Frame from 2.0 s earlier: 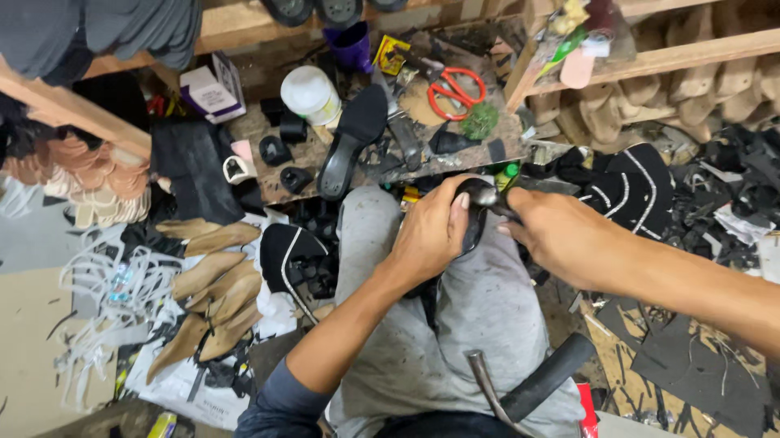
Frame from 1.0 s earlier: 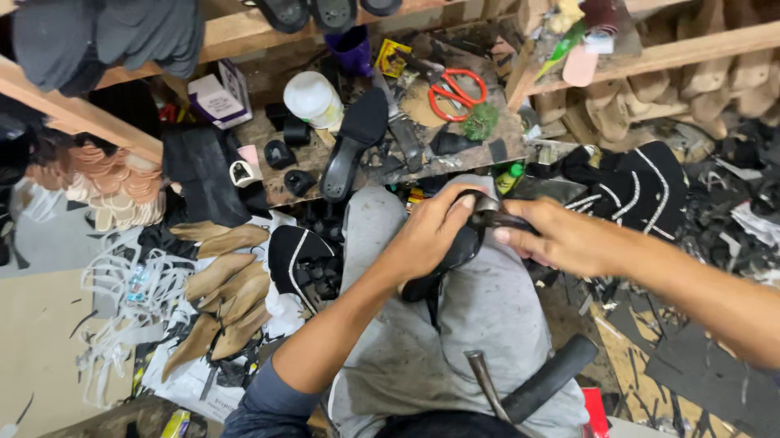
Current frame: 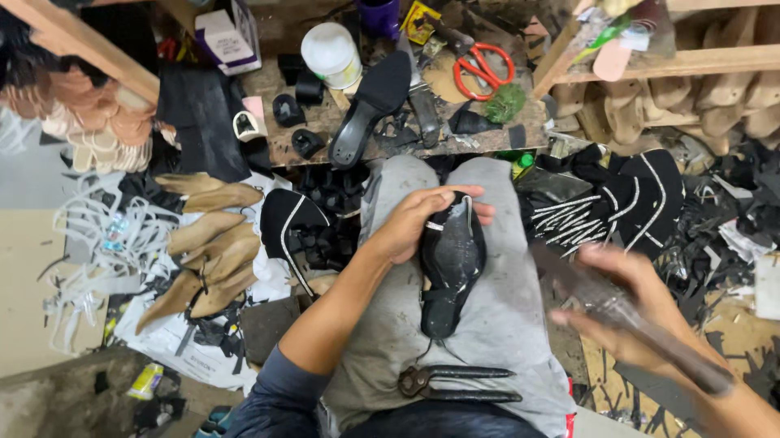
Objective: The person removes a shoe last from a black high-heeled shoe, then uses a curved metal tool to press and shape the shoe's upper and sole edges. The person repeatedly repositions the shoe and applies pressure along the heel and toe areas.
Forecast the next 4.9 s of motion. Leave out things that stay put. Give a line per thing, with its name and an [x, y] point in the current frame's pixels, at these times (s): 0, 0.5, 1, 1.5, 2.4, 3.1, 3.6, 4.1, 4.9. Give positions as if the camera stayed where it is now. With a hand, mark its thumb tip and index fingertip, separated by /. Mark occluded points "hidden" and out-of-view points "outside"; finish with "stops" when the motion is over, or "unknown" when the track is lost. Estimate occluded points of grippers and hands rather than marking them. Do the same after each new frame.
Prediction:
black pointed shoe with rhinestone trim: [450, 262] [449, 261] [444, 267] [432, 223] [447, 221] [445, 220] [444, 221] [439, 222] [403, 175]
black metal pincers: [453, 382] [453, 382] [453, 382] [453, 382] [453, 382] [453, 382] [453, 382] [453, 382] [419, 370]
curved metal hammer with black handle: [622, 314] [496, 177] [483, 242] [582, 221] [624, 234] [598, 257] [545, 249] [505, 251] [498, 432]
left hand: [450, 195]/[480, 193] [445, 202]/[462, 196] [443, 249]/[431, 230] [455, 216]/[440, 174] [465, 234]/[453, 174] [466, 230]/[450, 175] [472, 231]/[450, 171] [463, 239]/[444, 175] [421, 164]/[396, 142]
right hand: [566, 315]/[570, 266] [460, 215]/[449, 193] [495, 250]/[483, 206] [542, 238]/[544, 230] [567, 259]/[569, 242] [538, 259]/[532, 266] [503, 247]/[504, 235] [487, 263]/[486, 260] [421, 394]/[422, 371]

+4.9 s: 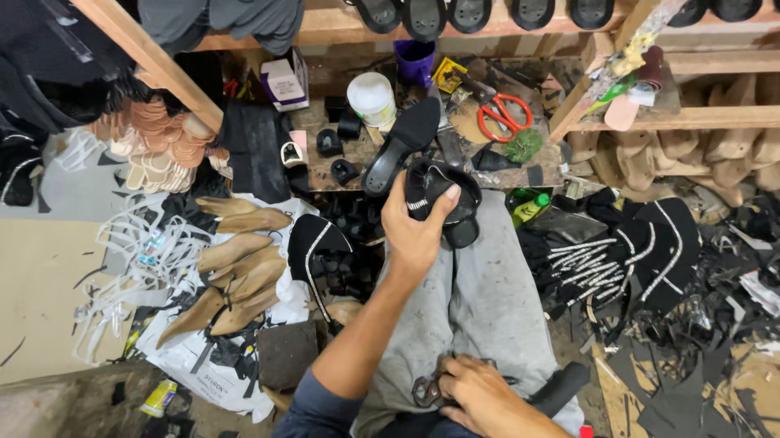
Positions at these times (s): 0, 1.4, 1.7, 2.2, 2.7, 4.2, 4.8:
black pointed shoe with rhinestone trim: [439, 198] [455, 207] [444, 210] [449, 217] [448, 219] [434, 248] [421, 252]
black metal pincers: [441, 389] [482, 194] [465, 210] [471, 216] [468, 223] [464, 263] [435, 373]
left hand: [456, 189]/[434, 170] [433, 185]/[450, 154] [427, 181]/[448, 157] [437, 191]/[449, 147] [438, 203]/[441, 147] [432, 241]/[435, 192] [422, 243]/[441, 202]
right hand: [442, 416]/[444, 392] [508, 225]/[501, 204] [475, 232]/[483, 212] [478, 243]/[487, 220] [494, 251]/[492, 228] [456, 288]/[458, 267] [530, 391]/[506, 342]

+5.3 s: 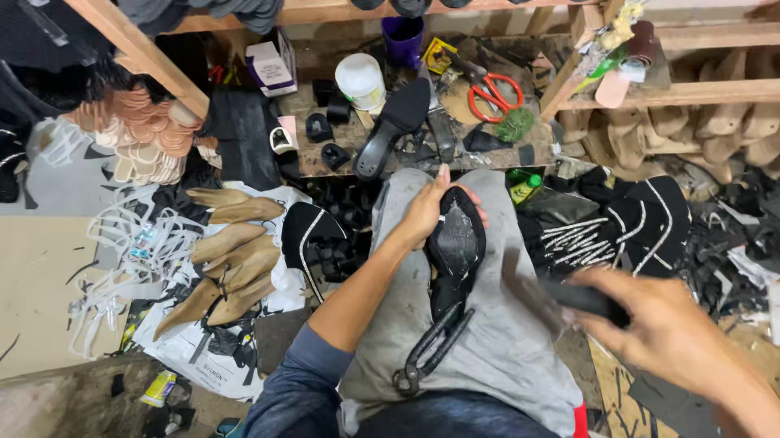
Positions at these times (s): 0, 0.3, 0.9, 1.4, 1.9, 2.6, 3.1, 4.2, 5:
black pointed shoe with rhinestone trim: [455, 249] [456, 251] [454, 255] [451, 256] [438, 256] [428, 189] [398, 161] [519, 134] [406, 134]
curved metal hammer with black handle: [561, 298] [506, 243] [542, 212] [512, 250] [509, 364] [466, 314] stops
wooden shoe last: hidden hidden hidden hidden hidden [478, 214] [435, 196] [488, 224] [463, 174]
left hand: [440, 166]/[475, 202] [440, 166]/[473, 205] [429, 170]/[470, 206] [433, 171]/[469, 204] [418, 210]/[439, 215] [361, 139]/[425, 112] [336, 165]/[423, 135] [404, 214]/[408, 159] [404, 198]/[397, 155]
right hand: [582, 325]/[577, 289] [484, 262]/[506, 264] [519, 221]/[511, 230] [503, 276]/[517, 261] [532, 336]/[541, 327] [486, 266]/[463, 239] [475, 255]/[475, 229] [514, 222]/[542, 161] [470, 245]/[508, 200]

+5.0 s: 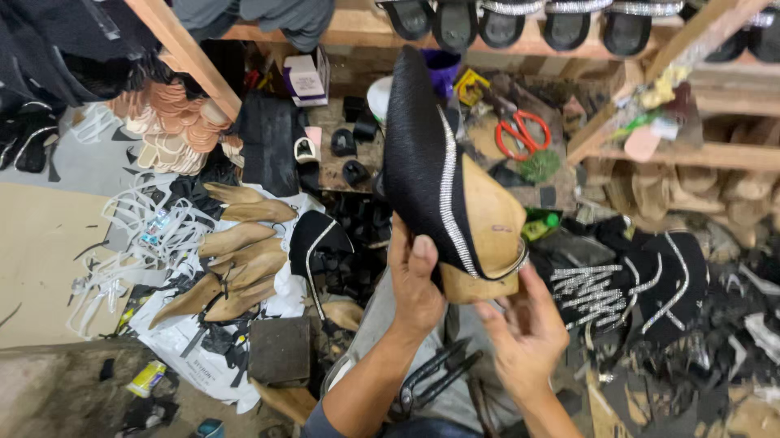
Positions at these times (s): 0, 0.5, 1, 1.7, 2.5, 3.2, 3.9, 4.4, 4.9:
black pointed shoe with rhinestone trim: [433, 176] [415, 217] [411, 214] [397, 192] [430, 200] [424, 195] [383, 175] [412, 237] [407, 205]
black metal pincers: [436, 377] [436, 377] [436, 377] [421, 394] [460, 317] [463, 313] [492, 319] [483, 160] [495, 174]
wooden shoe last: [485, 225] [456, 255] [463, 256] hidden hidden hidden hidden hidden [446, 260]
left hand: [423, 244]/[421, 195] [340, 244]/[390, 169] [365, 220]/[409, 183] [396, 185]/[377, 164] [455, 227]/[417, 184] [451, 214]/[414, 181] [396, 173]/[360, 155] [417, 238]/[396, 213] [368, 221]/[404, 197]
right hand: [483, 297]/[527, 256] [430, 327]/[475, 233] [443, 327]/[500, 226] [425, 415]/[418, 376] [464, 287]/[446, 299] [459, 281]/[443, 294] [479, 313]/[476, 319] [475, 171]/[483, 157] [442, 302]/[474, 245]

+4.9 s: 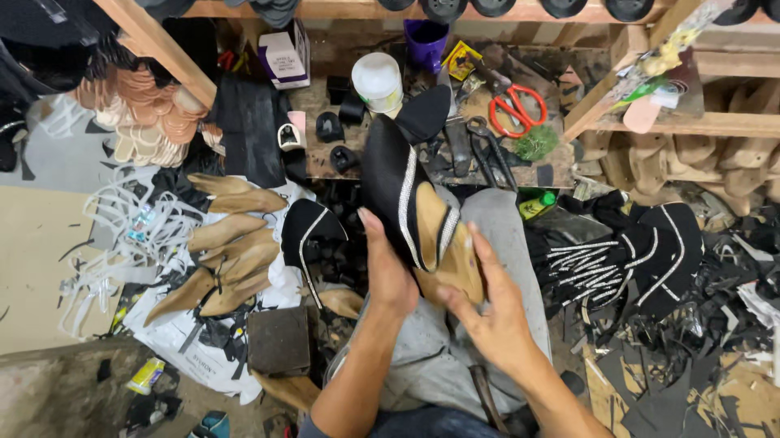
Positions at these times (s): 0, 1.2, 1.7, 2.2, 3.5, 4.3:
black pointed shoe with rhinestone trim: [402, 195] [439, 206] [418, 204] outside outside outside
wooden shoe last: [445, 249] [414, 344] [414, 344] [414, 344] [456, 239] [433, 234]
left hand: [361, 215]/[398, 186] [374, 181]/[457, 175] [361, 159]/[433, 153] [401, 207]/[408, 193] [440, 242]/[429, 212] [409, 154]/[386, 130]
right hand: [443, 296]/[475, 234] [461, 298]/[454, 281] [450, 291]/[453, 260] [399, 13]/[392, 4] [481, 268]/[487, 228] [470, 260]/[475, 229]

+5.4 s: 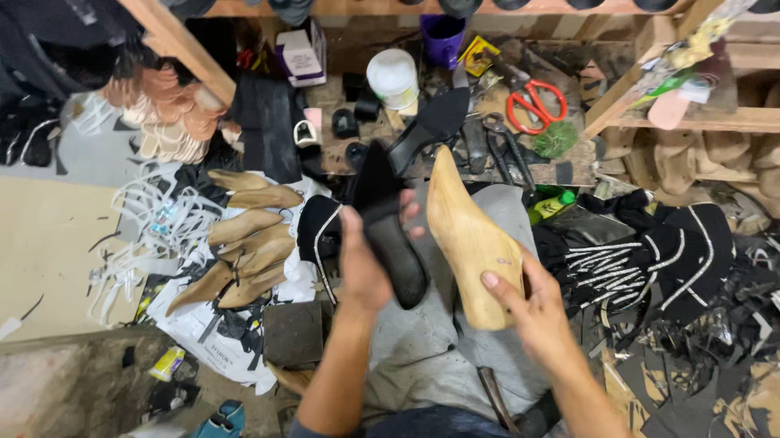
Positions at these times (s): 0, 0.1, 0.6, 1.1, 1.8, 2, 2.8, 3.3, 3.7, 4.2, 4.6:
wooden shoe last: [473, 241] [458, 244] [448, 252] [412, 210] [441, 240] [444, 244] [450, 259] [435, 246] [443, 251] [495, 229] [474, 219]
black pointed shoe sole: [388, 225] [408, 227] [405, 229] [402, 221] [398, 208] [400, 208] [406, 216] [386, 202] [395, 204] [474, 205] [470, 211]
left hand: [339, 207]/[394, 188] [373, 216]/[416, 192] [448, 254]/[459, 219] [379, 177]/[421, 167] [426, 246]/[453, 189] [430, 245]/[466, 194] [455, 286]/[469, 217] [431, 266]/[472, 225] [438, 267]/[468, 219] [477, 233]/[508, 198] [493, 221]/[505, 179]
right hand: [487, 281]/[492, 248] [477, 288]/[488, 248] [461, 311]/[481, 269] [505, 282]/[476, 224] [472, 333]/[461, 274] [469, 340]/[463, 276] [485, 353]/[470, 262] [440, 347]/[484, 266] [448, 331]/[480, 281] [542, 261]/[580, 227] [517, 263]/[491, 225]

